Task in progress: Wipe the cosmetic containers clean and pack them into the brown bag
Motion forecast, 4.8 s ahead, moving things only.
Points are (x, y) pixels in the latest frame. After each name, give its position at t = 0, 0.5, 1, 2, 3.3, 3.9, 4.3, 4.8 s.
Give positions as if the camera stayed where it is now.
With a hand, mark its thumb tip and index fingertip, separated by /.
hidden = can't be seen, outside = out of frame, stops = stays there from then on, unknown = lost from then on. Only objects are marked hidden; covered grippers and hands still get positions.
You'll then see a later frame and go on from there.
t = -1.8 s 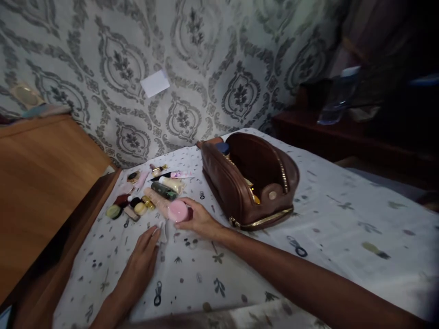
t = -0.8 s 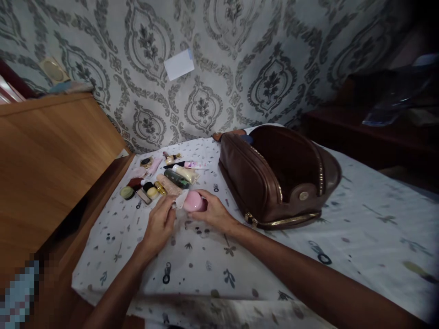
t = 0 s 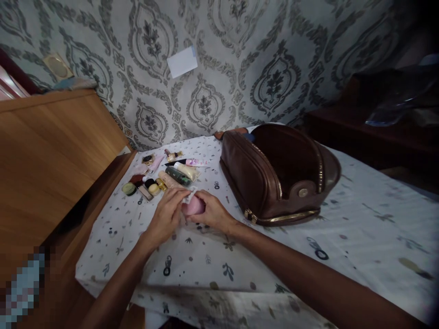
round pink jar: (194, 206) (198, 194) (195, 197) (198, 194) (192, 193) (270, 117) (261, 148) (256, 148)
crumpled white wipe: (188, 197) (181, 203) (199, 206) (182, 190) (185, 214) (178, 201) (187, 211) (187, 212)
left hand: (181, 201)/(194, 194) (183, 204)/(183, 198) (193, 211)/(202, 204) (183, 194)/(182, 200) (194, 210)/(190, 204) (175, 197)/(170, 191) (187, 206)/(180, 201) (188, 207)/(182, 203)
right hand: (186, 217)/(188, 199) (191, 206)/(192, 192) (193, 211)/(188, 189) (197, 189)/(195, 186) (186, 206)/(189, 183) (260, 129)/(273, 110) (257, 160)/(261, 148) (250, 154)/(258, 146)

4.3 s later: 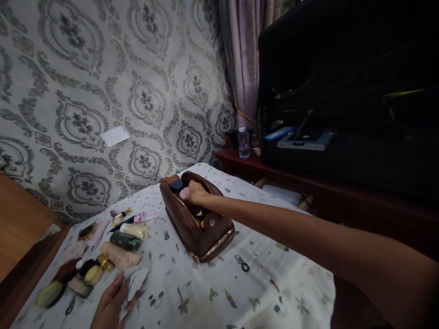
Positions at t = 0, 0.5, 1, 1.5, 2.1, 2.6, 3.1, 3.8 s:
crumpled white wipe: (134, 285) (135, 286) (136, 286) (132, 289) (104, 281) (76, 247) (74, 240) (121, 282)
clear jar with pink and rose-gold lid: (69, 252) (69, 252) (69, 252) (69, 252) (69, 252) (75, 249) (79, 247) (129, 277)
left hand: (132, 279)/(126, 274) (133, 279)/(129, 275) (132, 279)/(128, 275) (134, 280)/(134, 284) (105, 262)/(103, 274) (73, 241)/(69, 241) (81, 236)/(76, 233) (135, 292)/(131, 257)
right hand: (183, 204)/(184, 193) (178, 200)/(181, 193) (182, 249)/(178, 262) (161, 267)/(152, 270) (145, 255)/(138, 254) (142, 256)/(138, 259) (142, 258)/(138, 261) (134, 218)/(137, 219)

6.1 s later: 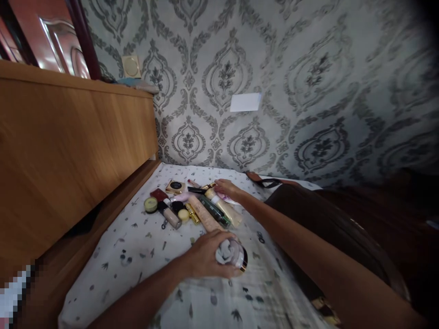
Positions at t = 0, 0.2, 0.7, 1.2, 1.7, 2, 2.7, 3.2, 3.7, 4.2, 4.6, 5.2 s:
crumpled white wipe: (226, 252) (226, 252) (217, 244) (219, 244) (208, 231) (230, 234) (225, 243) (236, 256) (218, 237) (223, 241) (241, 258) (231, 254)
clear jar with pink and rose-gold lid: (237, 256) (239, 259) (236, 257) (246, 260) (246, 256) (255, 263) (256, 262) (259, 262) (258, 267) (258, 248) (257, 248) (254, 253)
left hand: (240, 279)/(238, 239) (239, 275)/(237, 237) (233, 259)/(229, 231) (238, 259)/(226, 222) (214, 221)/(210, 221) (233, 230)/(232, 223) (228, 237)/(231, 236) (242, 254)/(245, 249) (224, 229)/(223, 235) (228, 239)/(229, 232) (243, 259)/(247, 250) (234, 246)/(237, 247)
right hand: (213, 183)/(214, 181) (222, 189)/(225, 187) (234, 197)/(227, 202) (240, 248)/(229, 235) (239, 238)/(226, 236) (243, 241)/(230, 237) (244, 243)/(227, 237) (245, 240)/(230, 240) (247, 250)/(229, 239) (251, 234)/(238, 229) (249, 241)/(239, 232) (238, 254)/(231, 231)

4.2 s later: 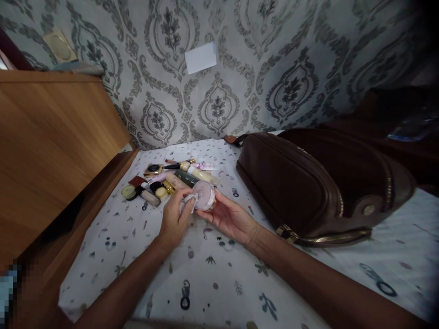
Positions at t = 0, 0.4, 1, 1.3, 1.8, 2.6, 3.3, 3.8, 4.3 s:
crumpled white wipe: (188, 202) (202, 210) (192, 210) (187, 205) (182, 204) (182, 209) (188, 208) (192, 216) (188, 212)
clear jar with pink and rose-gold lid: (204, 196) (200, 196) (198, 201) (195, 208) (195, 213) (193, 212) (199, 199) (202, 197) (205, 200)
left hand: (192, 199)/(194, 193) (203, 211)/(206, 202) (194, 203)/(197, 203) (186, 195)/(189, 198) (179, 195)/(185, 200) (185, 190)/(183, 204) (191, 190)/(191, 200) (200, 197)/(196, 210) (191, 192)/(189, 206)
right hand: (211, 189)/(203, 188) (208, 195)/(203, 191) (198, 208)/(197, 191) (195, 222)/(193, 196) (198, 220)/(190, 199) (201, 214)/(195, 201) (200, 207)/(202, 187) (197, 210)/(205, 187) (199, 209)/(207, 182)

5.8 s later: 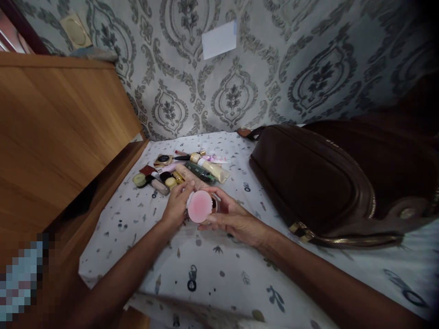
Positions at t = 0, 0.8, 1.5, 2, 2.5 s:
crumpled white wipe: (188, 203) (192, 195) (198, 197) (202, 198) (202, 196)
clear jar with pink and rose-gold lid: (201, 207) (204, 215) (210, 209) (216, 190) (210, 205)
left hand: (197, 180)/(195, 193) (204, 189)/(200, 197) (207, 194)/(207, 200) (205, 198)/(209, 195) (200, 201)/(206, 201)
right hand: (206, 218)/(202, 194) (193, 235)/(195, 205) (200, 225)/(204, 198) (213, 199)/(210, 188) (209, 219)/(201, 198)

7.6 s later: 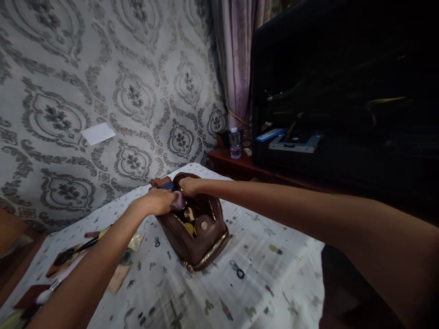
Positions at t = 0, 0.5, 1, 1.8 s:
left hand: (172, 206)/(175, 202) (171, 207)/(176, 201) (168, 193)/(174, 189) (99, 295)/(100, 314)

